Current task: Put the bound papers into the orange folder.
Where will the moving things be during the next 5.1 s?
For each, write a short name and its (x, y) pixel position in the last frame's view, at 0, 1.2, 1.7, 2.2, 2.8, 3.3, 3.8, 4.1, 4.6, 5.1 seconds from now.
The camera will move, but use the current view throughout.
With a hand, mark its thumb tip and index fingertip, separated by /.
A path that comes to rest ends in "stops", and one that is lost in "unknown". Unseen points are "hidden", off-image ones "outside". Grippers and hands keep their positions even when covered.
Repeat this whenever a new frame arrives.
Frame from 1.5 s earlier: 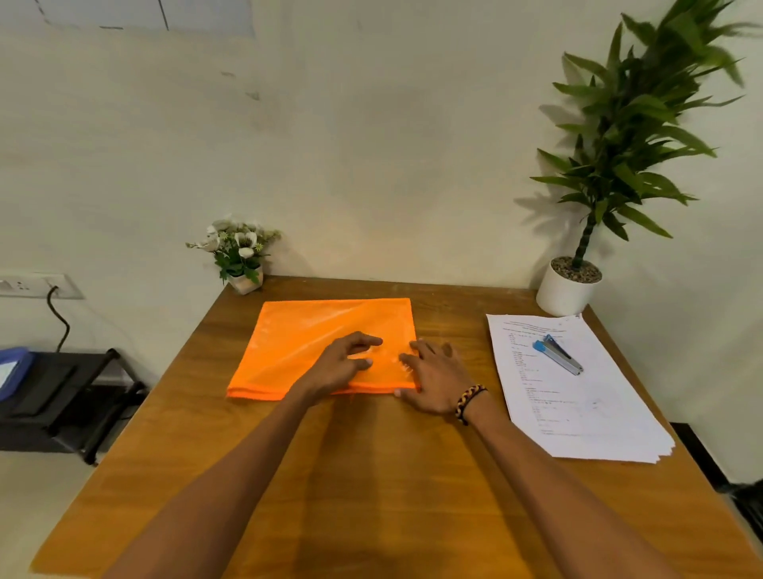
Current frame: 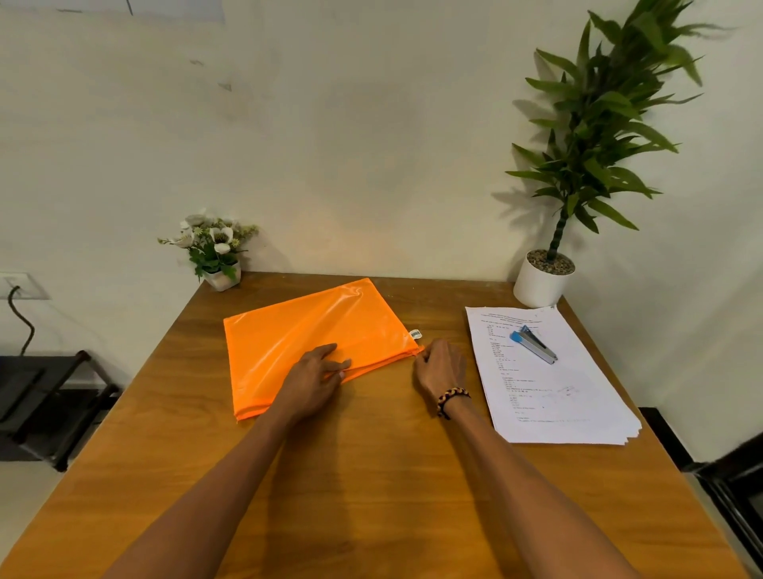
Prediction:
orange zip folder: (317, 343) (339, 356) (347, 354) (368, 362) (370, 361) (355, 359) (347, 355) stops
blue and silver stapler with pen: (534, 345) (525, 337) (449, 362) stops
bound white printed papers: (546, 372) (546, 372) (546, 372) (548, 371) (530, 376) (513, 352) (485, 355) (481, 351) (455, 363) (437, 362)
left hand: (343, 373)/(349, 360) (399, 361)/(417, 354) (410, 348)/(418, 334) (433, 349)/(436, 335) (442, 352)/(441, 339) (421, 345)/(422, 331) (408, 331)/(416, 319) (403, 328)/(404, 317) (411, 333)/(414, 322) (406, 323)/(408, 312)
right hand: (422, 355)/(425, 360) (526, 354)/(535, 331) (443, 370)/(457, 349) (489, 350)/(508, 341) (531, 369)/(588, 355) (555, 345)/(561, 334) (518, 353)/(523, 357) (517, 354)/(521, 360) (485, 345)/(487, 333) (456, 353)/(450, 336)

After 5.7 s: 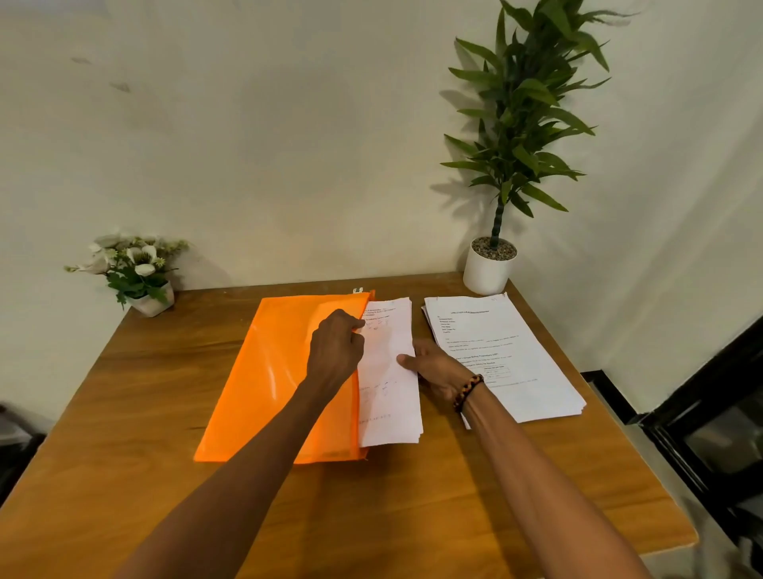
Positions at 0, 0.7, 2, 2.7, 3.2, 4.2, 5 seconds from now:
bound white printed papers: (377, 371) (377, 373) (396, 366) (363, 376) (361, 368) hidden hidden
left hand: (353, 331)/(358, 318) (257, 351)/(235, 340) (264, 356)/(243, 343) (263, 351)/(244, 341) (261, 348)/(242, 339) (277, 359)/(249, 344) (408, 346)/(403, 335)
right hand: (396, 359)/(389, 346) (405, 363)/(398, 348) (424, 355)/(419, 342) (374, 359)/(373, 341) (349, 359)/(343, 345) (353, 357)/(349, 359) (445, 347)/(466, 335)

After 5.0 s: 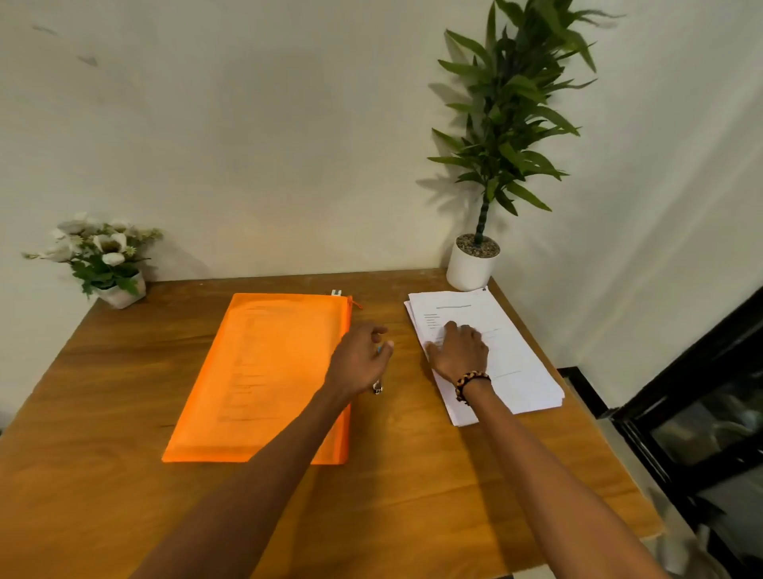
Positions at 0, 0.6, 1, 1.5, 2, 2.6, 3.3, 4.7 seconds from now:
bound white printed papers: (482, 352) (472, 361) (476, 358) (449, 359) (447, 364) (399, 323) (362, 326) (383, 328)
left hand: (390, 342)/(385, 331) (409, 315)/(402, 313) (425, 300)/(417, 290) (400, 300)/(391, 294) (407, 294)/(402, 295) (367, 279)/(374, 272) (361, 273)/(376, 286) (331, 305)/(343, 317)
right hand: (427, 343)/(448, 332) (415, 356)/(429, 346) (447, 337)/(457, 325) (457, 345)/(478, 325) (462, 343)/(479, 329) (429, 310)/(429, 305) (341, 342)/(351, 291) (415, 323)/(412, 316)

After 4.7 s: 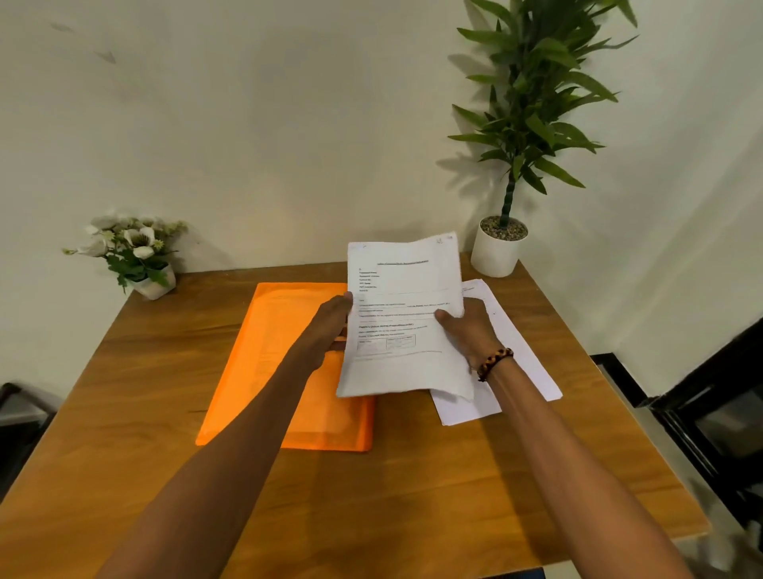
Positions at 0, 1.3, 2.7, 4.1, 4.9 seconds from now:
orange zip folder: (292, 358) (298, 352) (269, 339) (301, 359) (304, 353)
bound white printed papers: (404, 316) (433, 307) (355, 370) (369, 336) hidden
left hand: (352, 294)/(364, 306) (341, 300)/(337, 311) (322, 283)/(321, 295) (319, 286)/(318, 294) (262, 325)/(248, 327)
right hand: (438, 310)/(435, 303) (458, 315)/(467, 306) (413, 352)/(389, 335) (353, 354)/(343, 345) (364, 358)/(354, 355)

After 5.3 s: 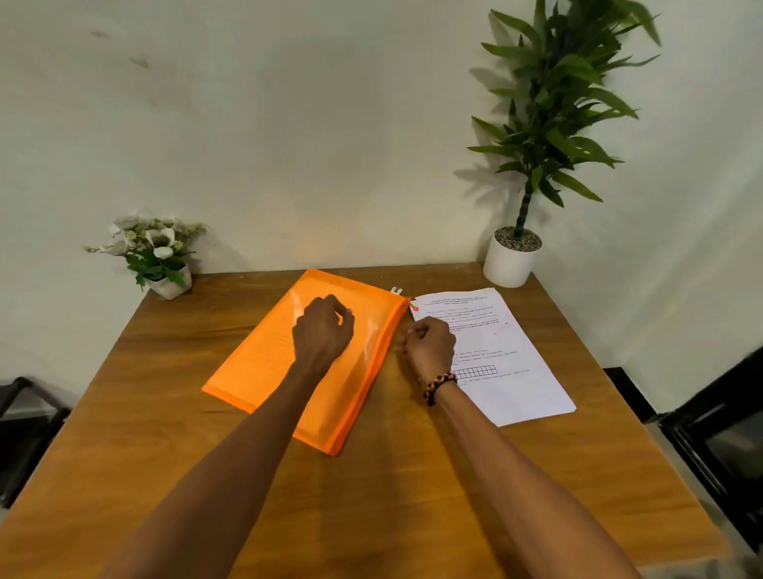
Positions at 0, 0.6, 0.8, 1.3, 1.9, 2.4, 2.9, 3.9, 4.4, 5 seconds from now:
orange zip folder: (310, 355) (306, 349) (306, 349) (306, 349) (306, 349) (304, 351) (301, 342) (309, 344) (313, 344) (321, 347)
bound white printed papers: (489, 353) (485, 363) (476, 363) (468, 362) (425, 350) (464, 334) (436, 381) (394, 352) (381, 356) (388, 329)
left hand: (348, 309)/(341, 313) (425, 321)/(428, 325) (425, 331)/(429, 329) (423, 313)/(422, 301) (362, 300)/(374, 307) (371, 348)/(360, 341) (353, 313)/(348, 324) (367, 315)/(362, 324) (372, 322)/(367, 324) (377, 320)/(366, 333)
right hand: (413, 331)/(403, 333) (495, 348)/(524, 338) (499, 340)/(515, 345) (502, 327)/(501, 321) (460, 324)/(452, 306) (494, 332)/(488, 319) (467, 352)/(455, 340) (438, 334)/(431, 321) (392, 347)/(390, 325) (362, 361)/(354, 357)

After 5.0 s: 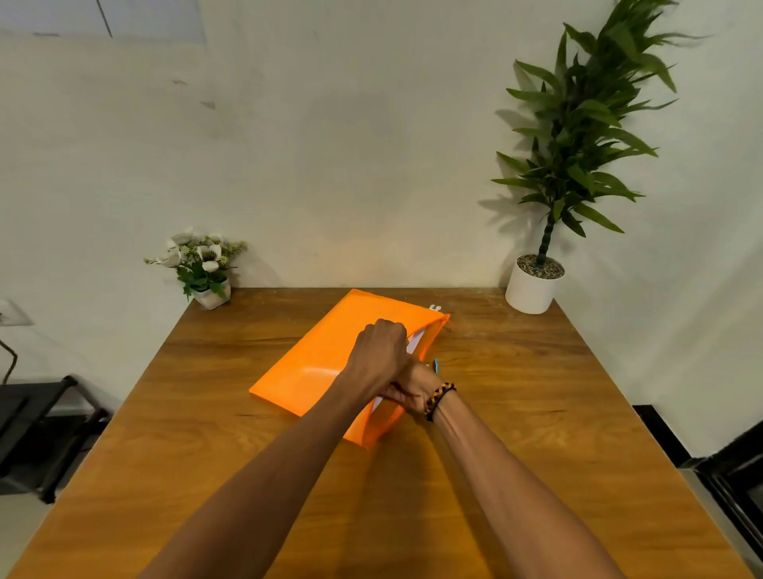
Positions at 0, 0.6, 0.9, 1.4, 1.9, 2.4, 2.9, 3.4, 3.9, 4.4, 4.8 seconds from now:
orange zip folder: (348, 359) (344, 362) (343, 363) (333, 373) (326, 383) (333, 388) (327, 396) (326, 392) (327, 393) (320, 397) (308, 393)
left hand: (402, 336)/(391, 348) (397, 366)/(384, 367) (392, 351)/(391, 353) (390, 354)/(411, 328) (393, 338)/(401, 314) (382, 340)/(387, 313) (382, 345)/(378, 319) (383, 355)/(378, 325) (385, 355)/(378, 322) (311, 407)/(285, 357) (285, 384)/(236, 368)
right hand: (386, 375)/(378, 370) (400, 382)/(396, 392) (452, 348)/(450, 343) (432, 332)/(440, 329) (409, 321)/(410, 322) (405, 331)/(399, 337) (396, 355)/(391, 359) (430, 401)/(424, 404) (414, 403)/(421, 404) (364, 395)/(392, 359) (342, 405)/(376, 367)

